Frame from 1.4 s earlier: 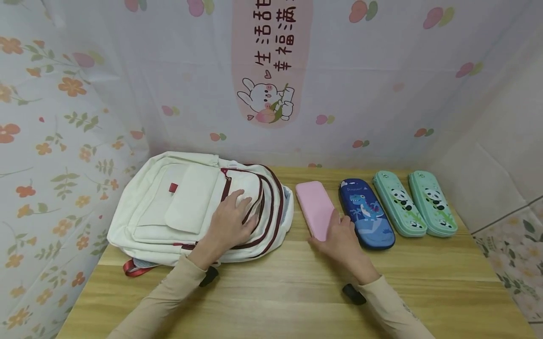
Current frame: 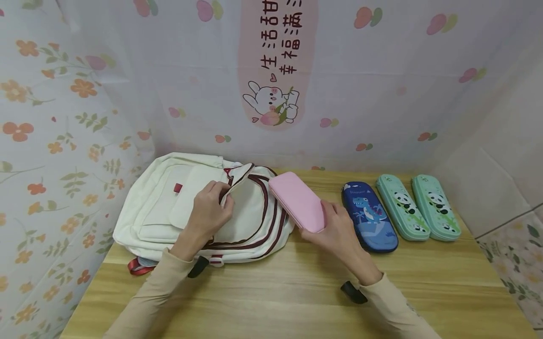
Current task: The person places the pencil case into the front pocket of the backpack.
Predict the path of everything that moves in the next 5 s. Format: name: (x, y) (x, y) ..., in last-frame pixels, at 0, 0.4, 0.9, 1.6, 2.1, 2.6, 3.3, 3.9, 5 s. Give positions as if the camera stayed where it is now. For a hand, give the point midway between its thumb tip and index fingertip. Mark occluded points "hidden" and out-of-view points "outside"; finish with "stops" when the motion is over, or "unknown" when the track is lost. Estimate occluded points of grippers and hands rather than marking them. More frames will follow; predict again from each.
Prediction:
pink pencil case: (298, 201) (275, 204) (257, 211) (244, 213) (236, 215) (232, 217) (232, 219) (239, 221) (239, 221)
left hand: (231, 193) (222, 191) (216, 190) (208, 188) (204, 188) (204, 188) (202, 189) (205, 191) (210, 197)
right hand: (314, 216) (294, 216) (275, 219) (262, 215) (250, 217) (242, 219) (245, 219) (273, 207) (336, 213)

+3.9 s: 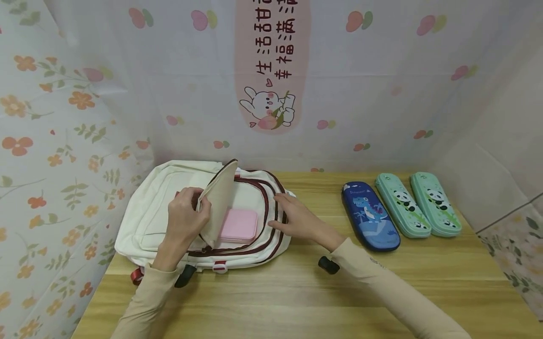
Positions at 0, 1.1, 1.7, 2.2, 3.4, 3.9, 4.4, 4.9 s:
blue dinosaur pencil case: (371, 216) (371, 216) (368, 209) (369, 213) (366, 207) (345, 196) (318, 193) (287, 193)
right hand: (274, 210) (336, 214) (365, 214) (375, 225) (384, 227) (366, 212) (339, 208) (310, 204)

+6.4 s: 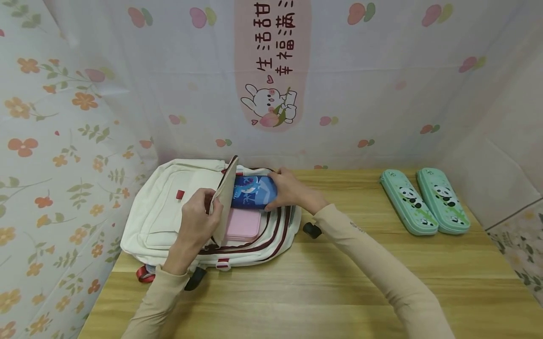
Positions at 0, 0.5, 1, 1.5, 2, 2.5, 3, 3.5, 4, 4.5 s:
left hand: (217, 198) (225, 199) (229, 201) (229, 201) (230, 202) (233, 203) (235, 204) (237, 205) stops
right hand: (269, 191) (262, 192) (253, 192) (250, 192) (260, 190) (281, 186) (310, 184) (341, 184) (370, 190) (393, 203)

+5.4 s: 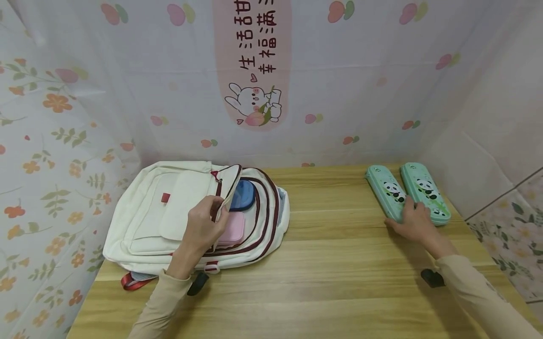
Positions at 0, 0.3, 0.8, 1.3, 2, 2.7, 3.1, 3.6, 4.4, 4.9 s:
mint green panda pencil case: (391, 195) (389, 194) (380, 191) (357, 190) (330, 191) (297, 205) (276, 213) (265, 216) (258, 214) (250, 213)
left hand: (226, 206) (226, 206) (224, 205) (222, 204) (221, 205) (222, 205) (221, 205) (215, 201) (215, 196) (219, 195)
right hand: (402, 212) (402, 219) (397, 211) (377, 207) (353, 209) (322, 221) (303, 227) (294, 225) (291, 217) (284, 214)

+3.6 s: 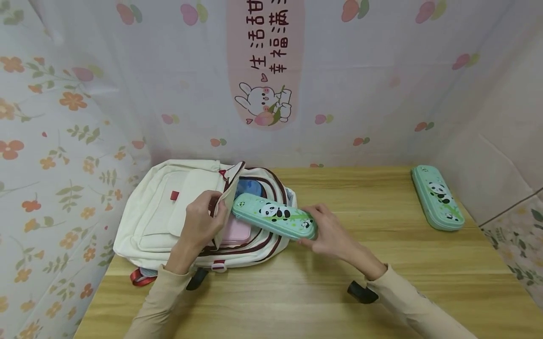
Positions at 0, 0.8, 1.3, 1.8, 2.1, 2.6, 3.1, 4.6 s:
mint green panda pencil case: (274, 217) (266, 215) (258, 213) (255, 212) (251, 211) (243, 211) stops
left hand: (223, 201) (224, 196) (228, 194) (231, 194) (233, 194) (232, 195) stops
right hand: (302, 226) (299, 218) (292, 215) (287, 212) (282, 212) (268, 211) (257, 212) (262, 211)

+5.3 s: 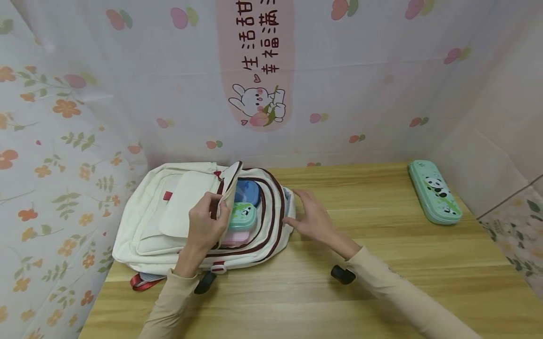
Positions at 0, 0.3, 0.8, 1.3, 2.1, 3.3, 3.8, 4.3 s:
mint green panda pencil case: (434, 191) (434, 191) (434, 191) (434, 191) (434, 191) (431, 190) (409, 184) (377, 180)
right hand: (292, 205) (311, 202) (352, 197) (389, 193) (441, 205) (450, 212) (430, 203) (400, 200)

